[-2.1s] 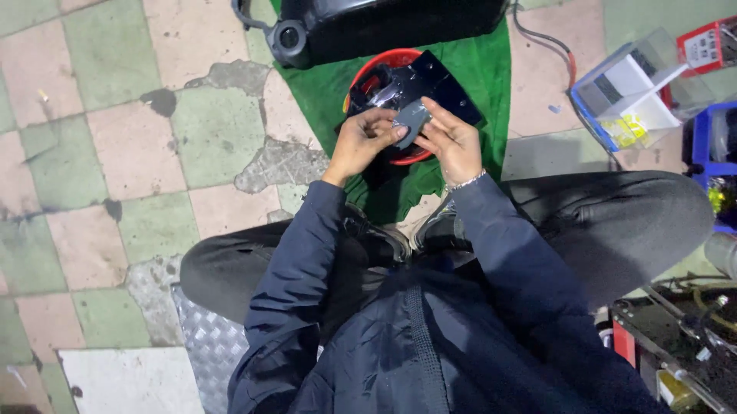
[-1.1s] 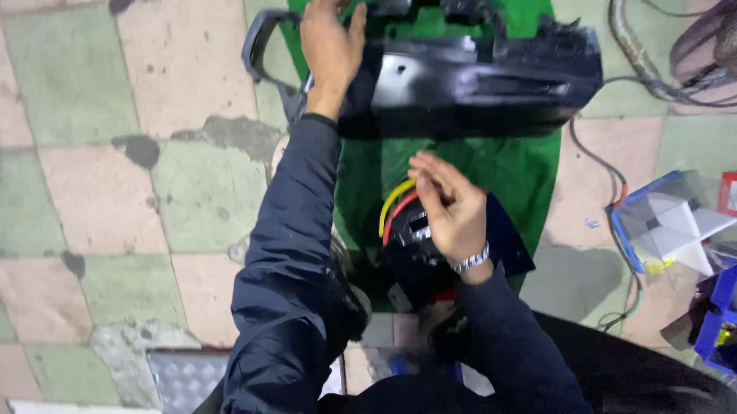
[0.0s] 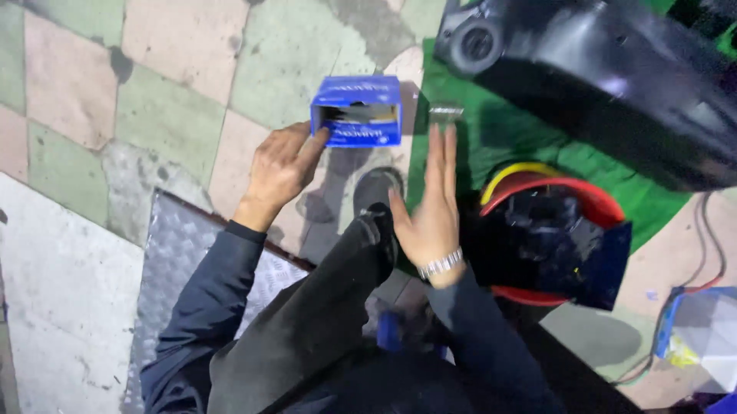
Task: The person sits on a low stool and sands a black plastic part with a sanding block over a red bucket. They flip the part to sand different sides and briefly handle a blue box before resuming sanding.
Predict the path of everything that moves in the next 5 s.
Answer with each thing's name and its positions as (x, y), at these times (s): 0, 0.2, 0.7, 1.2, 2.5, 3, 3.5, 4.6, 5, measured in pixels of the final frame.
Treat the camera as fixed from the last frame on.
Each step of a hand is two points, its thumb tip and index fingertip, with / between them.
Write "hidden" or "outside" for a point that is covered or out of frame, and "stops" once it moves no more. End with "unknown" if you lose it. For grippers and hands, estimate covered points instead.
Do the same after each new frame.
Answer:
glossy black plastic cover part: (547, 241) (547, 241) (547, 241) (547, 241) (576, 264) (616, 217) (498, 127) (568, 182) (568, 201)
open blue cardboard box: (357, 112) (354, 149) (344, 150) (346, 150) (341, 124) stops
flat gray rectangular sandpaper piece: hidden hidden hidden hidden (661, 303) (548, 291) hidden hidden (653, 229)
left hand: (317, 140)/(329, 132) (312, 170)/(320, 162) (330, 164)/(337, 159) (339, 162)/(339, 168) (509, 245)/(563, 181) (523, 215)/(563, 150) (492, 151)/(473, 82) (508, 199)/(518, 133) (506, 217)/(537, 163)
right hand: (395, 190)/(436, 127) (378, 183)/(387, 127) (368, 183)/(355, 142) (362, 179)/(347, 142) (699, 345)/(696, 283) (577, 310)/(565, 286) (541, 167)/(541, 167) (511, 191)/(514, 173) (638, 254)/(642, 232)

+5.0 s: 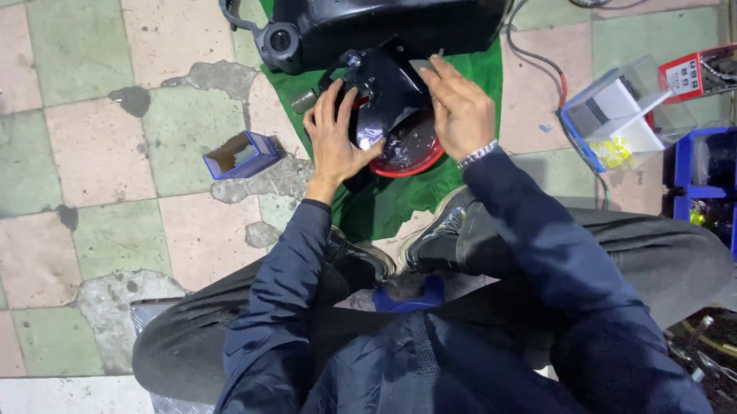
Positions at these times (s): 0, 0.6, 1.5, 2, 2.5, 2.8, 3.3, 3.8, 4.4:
glossy black plastic cover part: (383, 92) (393, 126) stops
flat gray rectangular sandpaper piece: (424, 67) (414, 106) (403, 103) (398, 94) (400, 109) (396, 107) (406, 105) (418, 135) (423, 106)
left hand: (384, 143)/(358, 88) (384, 173)/(372, 95) (396, 175)/(374, 98) (395, 168)/(374, 96) (404, 167)/(371, 97) (384, 162)/(374, 99) (399, 179)/(376, 98) (391, 180)/(376, 99) (391, 180)/(378, 99)
right hand: (436, 88)/(420, 72) (386, 147)/(403, 109) (381, 150)/(394, 108) (372, 140)/(389, 97) (375, 160)/(390, 115) (372, 152)/(384, 110) (382, 146)/(399, 106) (388, 182)/(404, 139) (403, 140)/(417, 103)

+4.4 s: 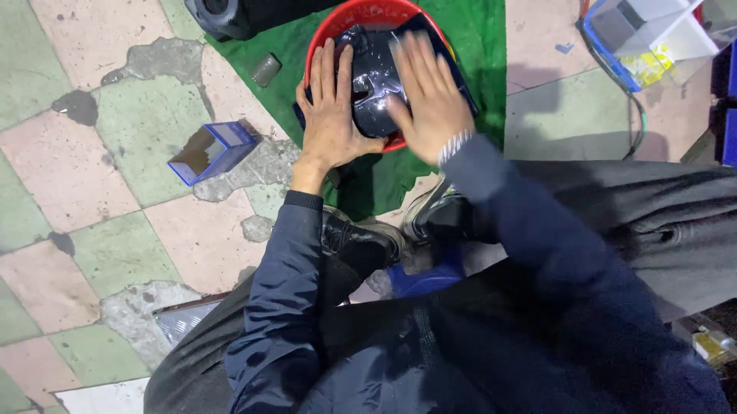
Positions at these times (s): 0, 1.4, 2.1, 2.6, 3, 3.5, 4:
flat gray rectangular sandpaper piece: (408, 48) hidden (457, 96) (459, 94) (460, 93) (436, 63) (405, 20)
left hand: (389, 146)/(349, 49) (394, 139)/(343, 54) (407, 136)/(347, 53) (393, 130)/(343, 52) (401, 130)/(343, 51) (391, 123)/(342, 49) (404, 127)/(337, 51)
right hand: (390, 100)/(398, 45) (386, 80)/(402, 22) (419, 143)/(460, 93) (423, 121)/(477, 82) (407, 137)/(463, 90) (381, 124)/(422, 64) (354, 80)/(379, 17)

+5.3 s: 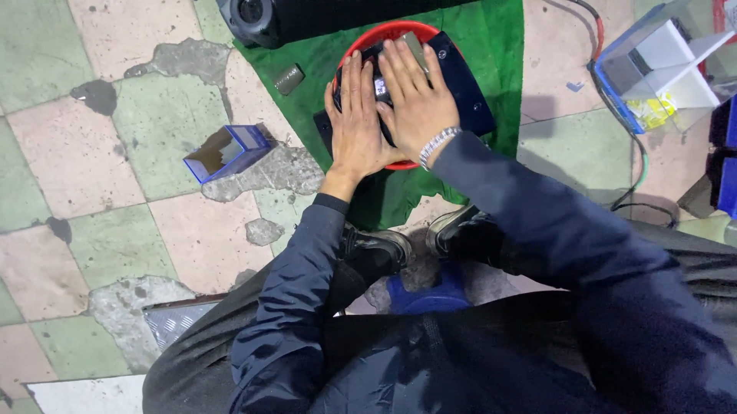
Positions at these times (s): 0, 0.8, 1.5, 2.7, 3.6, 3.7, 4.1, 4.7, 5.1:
glossy black plastic cover part: (403, 98) (396, 103) (390, 106) (395, 106) (398, 102) (398, 104) (401, 99) (400, 99) (399, 105)
flat gray rectangular sandpaper piece: (410, 49) (399, 40) (398, 63) (372, 55) (379, 50) (374, 55) (380, 50) (376, 49) (373, 46)
left hand: (421, 141)/(369, 64) (424, 151)/(365, 65) (410, 159)/(340, 89) (415, 150)/(344, 95) (413, 148)/(342, 96) (411, 143)/(341, 93) (409, 140)/(342, 94) (398, 140)/(341, 94) (406, 140)/(345, 94)
right hand: (376, 104)/(385, 53) (389, 96)/(387, 51) (379, 121)/(377, 67) (346, 105)/(354, 57) (358, 101)/(362, 40) (364, 108)/(371, 59) (361, 101)/(377, 50) (365, 111)/(375, 57) (362, 120)/(366, 68)

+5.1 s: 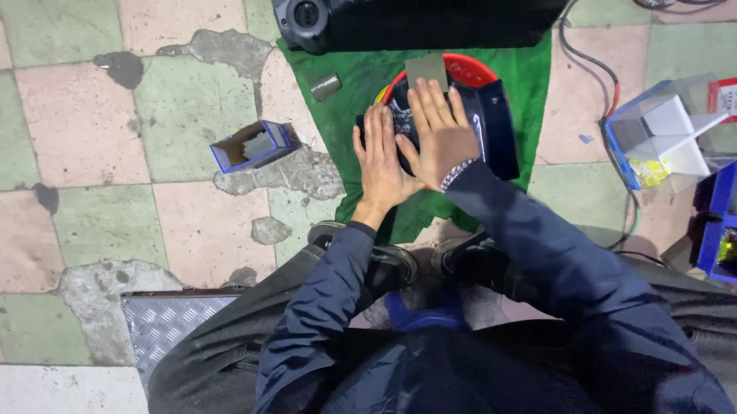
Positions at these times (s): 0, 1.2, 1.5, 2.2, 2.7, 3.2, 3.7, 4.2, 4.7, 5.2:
flat gray rectangular sandpaper piece: (426, 71) hidden hidden hidden (425, 83) hidden hidden hidden (416, 118) hidden
right hand: (400, 138)/(414, 90) (380, 133)/(394, 79) (382, 146)/(400, 90) (397, 123)/(415, 74) (397, 124)/(422, 72) (399, 135)/(423, 85) (400, 123)/(434, 74) (385, 111)/(400, 70) (401, 163)/(407, 106) (396, 137)/(414, 89)

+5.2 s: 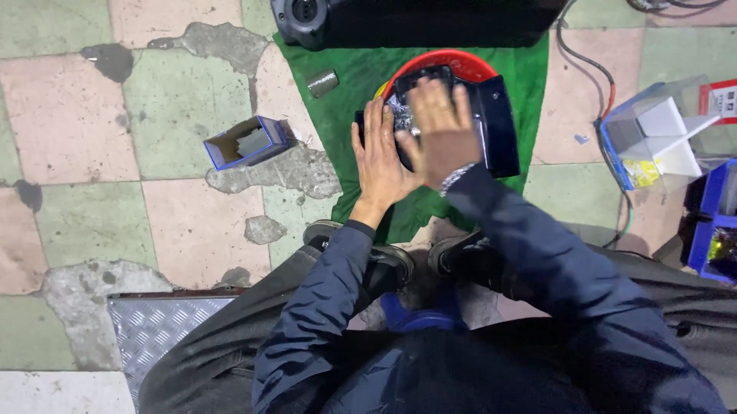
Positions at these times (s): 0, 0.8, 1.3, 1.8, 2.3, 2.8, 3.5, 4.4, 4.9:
flat gray rectangular sandpaper piece: hidden hidden (443, 125) (463, 130) (477, 135) (461, 122) (480, 102) (496, 103) (505, 103)
left hand: (426, 152)/(389, 105) (443, 164)/(384, 104) (432, 159)/(388, 104) (443, 170)/(389, 104) (440, 169)/(389, 103) (422, 159)/(386, 102) (434, 165)/(412, 100) (430, 169)/(416, 103) (435, 169)/(418, 103)
right hand: (396, 135)/(415, 88) (397, 102)/(425, 55) (420, 155)/(443, 104) (430, 162)/(465, 115) (427, 172)/(463, 126) (416, 165)/(443, 116) (433, 144)/(469, 99) (469, 123)/(499, 81) (454, 143)/(491, 94)

